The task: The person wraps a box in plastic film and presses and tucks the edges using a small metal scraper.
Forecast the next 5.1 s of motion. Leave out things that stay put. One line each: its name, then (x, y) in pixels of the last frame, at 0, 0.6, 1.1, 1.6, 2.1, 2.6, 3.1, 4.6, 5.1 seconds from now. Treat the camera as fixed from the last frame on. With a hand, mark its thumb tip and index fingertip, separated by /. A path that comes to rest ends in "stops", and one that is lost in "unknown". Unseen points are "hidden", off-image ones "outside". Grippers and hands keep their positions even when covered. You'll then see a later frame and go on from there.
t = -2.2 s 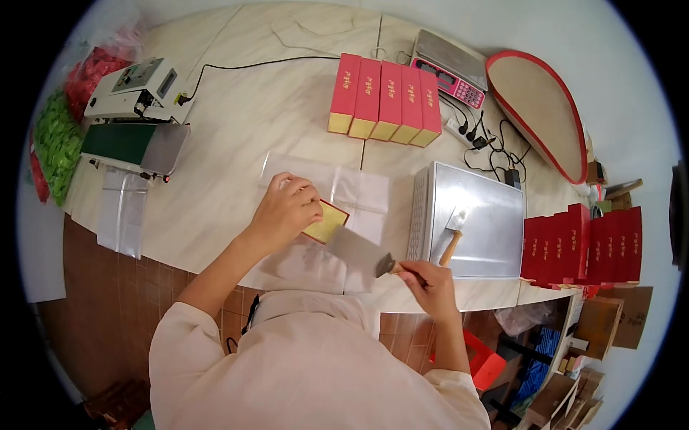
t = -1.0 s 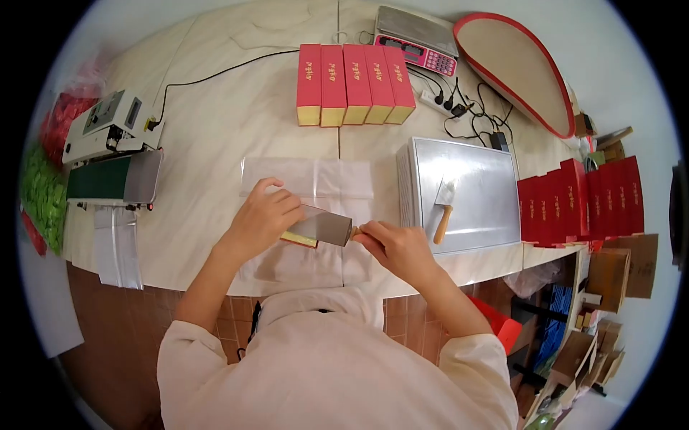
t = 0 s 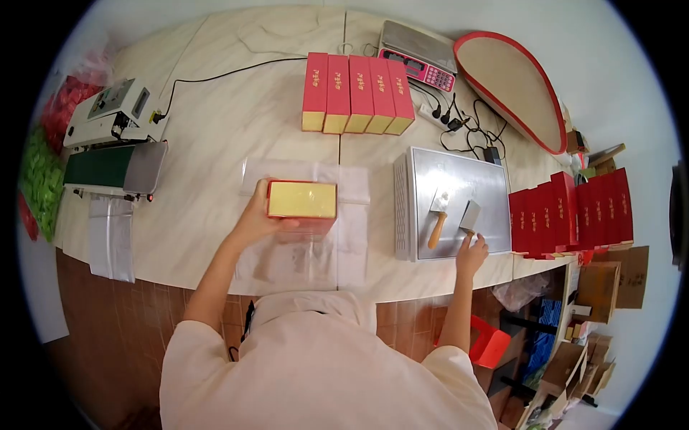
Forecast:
film-wrapped red and gold box: (303, 204) (366, 218) (298, 221) (308, 225) (296, 215) (302, 220) (299, 221) (276, 224) (289, 219)
metal scraper with wooden handle: (439, 213) (439, 213) (439, 213) (441, 210) (401, 217) (360, 257) (339, 238) (317, 231) (314, 238)
left hand: (299, 224)/(281, 185) (344, 241)/(337, 223) (264, 235)/(262, 211) (280, 214)/(281, 211) (325, 237)/(313, 238) (297, 230)/(292, 228) (292, 225)/(295, 222) (250, 236)/(260, 215) (289, 251)/(291, 238)
right hand: (468, 234)/(472, 239) (358, 240)/(387, 225) (301, 254)/(318, 213) (437, 218)/(448, 217) (416, 237)/(420, 233) (383, 272)/(386, 259) (361, 254)/(365, 244) (344, 251)/(346, 238) (338, 252)/(340, 240)

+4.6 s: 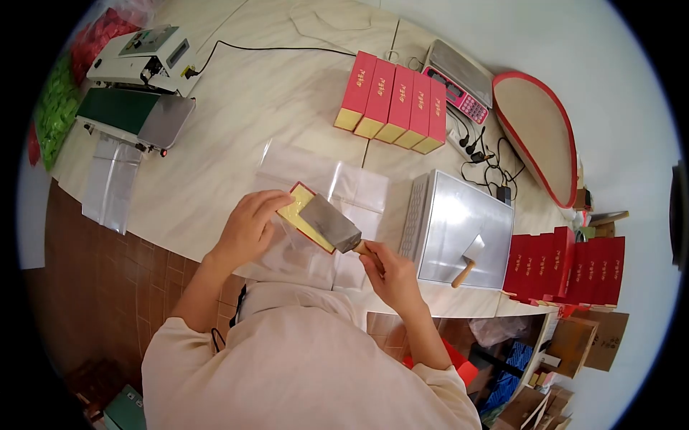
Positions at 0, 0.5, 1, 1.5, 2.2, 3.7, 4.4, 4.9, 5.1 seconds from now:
film-wrapped red and gold box: (307, 217) (322, 216) (325, 218) (323, 223) (312, 214) (313, 215) (315, 215) (315, 215) (309, 214)
metal scraper with wooden handle: (342, 233) (337, 239) (337, 241) (374, 265) (341, 242) (317, 225) (320, 224) (326, 225) (347, 227)
left hand: (269, 221)/(287, 203) (308, 245)/(313, 234) (318, 228)/(313, 225) (320, 220)/(314, 215) (285, 178)/(303, 175) (266, 180)/(310, 180) (266, 177)/(308, 180) stops
right hand: (362, 258)/(367, 246) (357, 258)/(361, 247) (355, 258)/(358, 250) (397, 283)/(400, 275) (365, 262)/(368, 253) (343, 248)/(347, 244) (343, 248)/(353, 248) (343, 248)/(353, 244) (364, 246)/(374, 242)

